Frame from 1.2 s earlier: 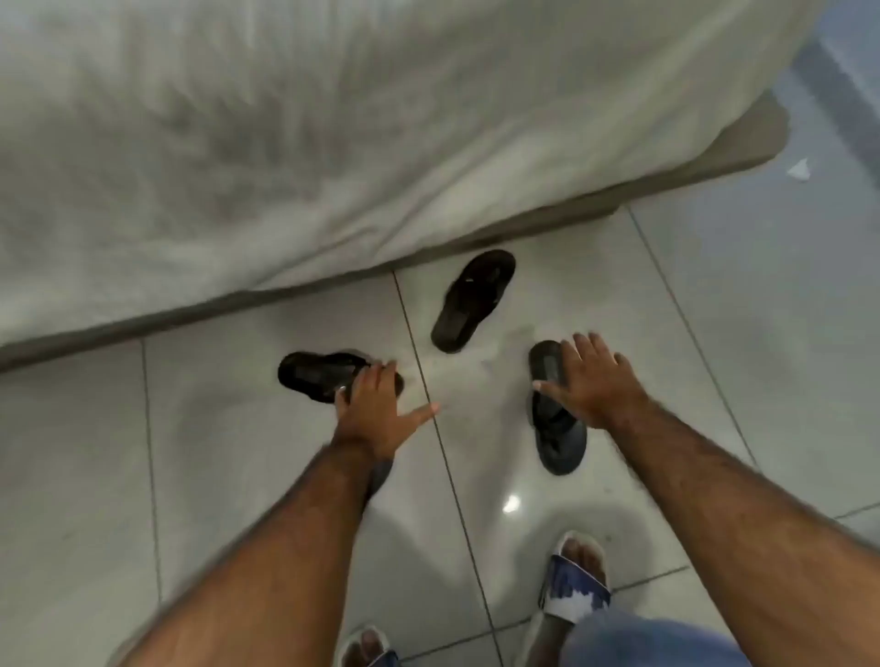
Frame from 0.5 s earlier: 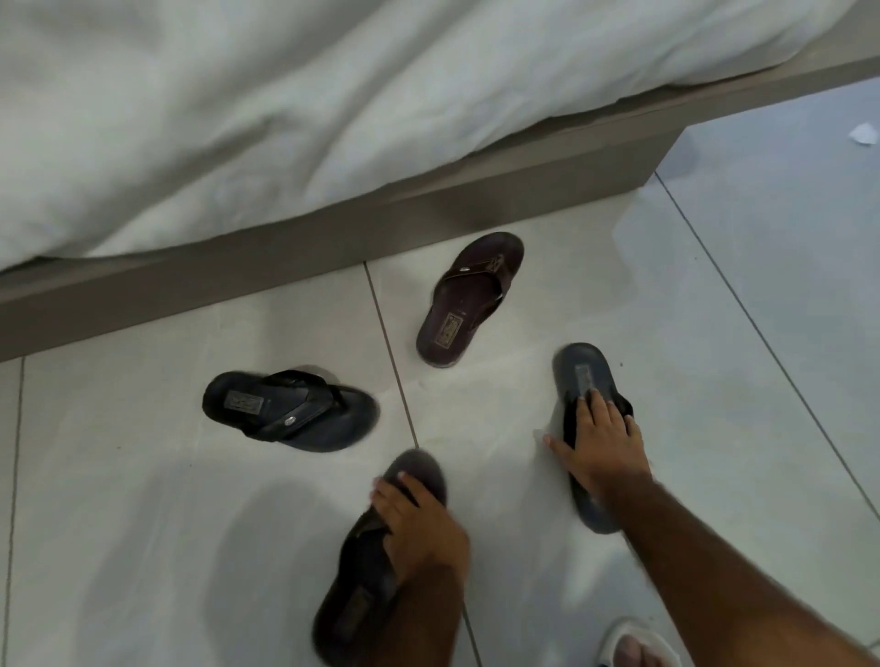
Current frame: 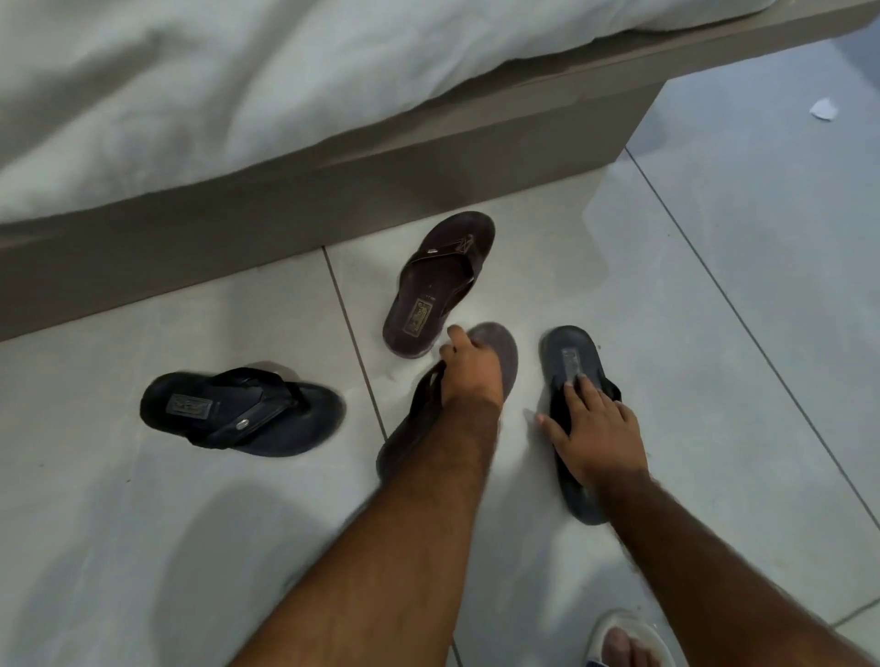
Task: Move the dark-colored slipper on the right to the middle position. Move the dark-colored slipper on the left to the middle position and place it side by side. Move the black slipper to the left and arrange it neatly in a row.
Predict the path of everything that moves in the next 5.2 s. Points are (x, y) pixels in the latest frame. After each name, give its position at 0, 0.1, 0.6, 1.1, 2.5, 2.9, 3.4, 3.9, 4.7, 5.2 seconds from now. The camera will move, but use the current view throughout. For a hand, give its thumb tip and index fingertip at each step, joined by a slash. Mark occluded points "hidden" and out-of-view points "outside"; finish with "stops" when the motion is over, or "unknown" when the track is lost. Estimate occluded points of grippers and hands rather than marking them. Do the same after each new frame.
dark brown flip-flop: (443, 399) (452, 380) (460, 360) (441, 347) (441, 305) (440, 316) stops
dark brown flip-flop: (439, 283) (439, 283) (439, 283) (435, 277) (494, 282) (494, 298) stops
black flip-flop: (243, 413) (243, 413) (243, 413) (243, 413) (243, 413) (243, 413) (241, 409) (239, 422) (196, 397) (190, 374)
black flip-flop: (579, 422) (579, 422) (579, 422) (579, 422) (579, 422) (579, 422) (585, 439) (466, 537) (253, 375) (245, 361)
left hand: (483, 373)/(465, 345) (492, 360)/(471, 332) (489, 378)/(463, 361) (465, 381)/(437, 350) (459, 340)/(446, 270) (462, 350)/(444, 280) (317, 375)/(252, 354) (296, 431)/(245, 409) (215, 428)/(192, 372) (209, 405)/(181, 342)
right hand: (541, 410)/(569, 381) (546, 406)/(568, 381) (526, 302)/(534, 298) (460, 289)/(465, 256) (494, 316)/(491, 287) (499, 335)/(496, 307) (588, 440)/(618, 413) (484, 552)/(486, 489) (235, 393)/(276, 328) (227, 379)/(266, 320)

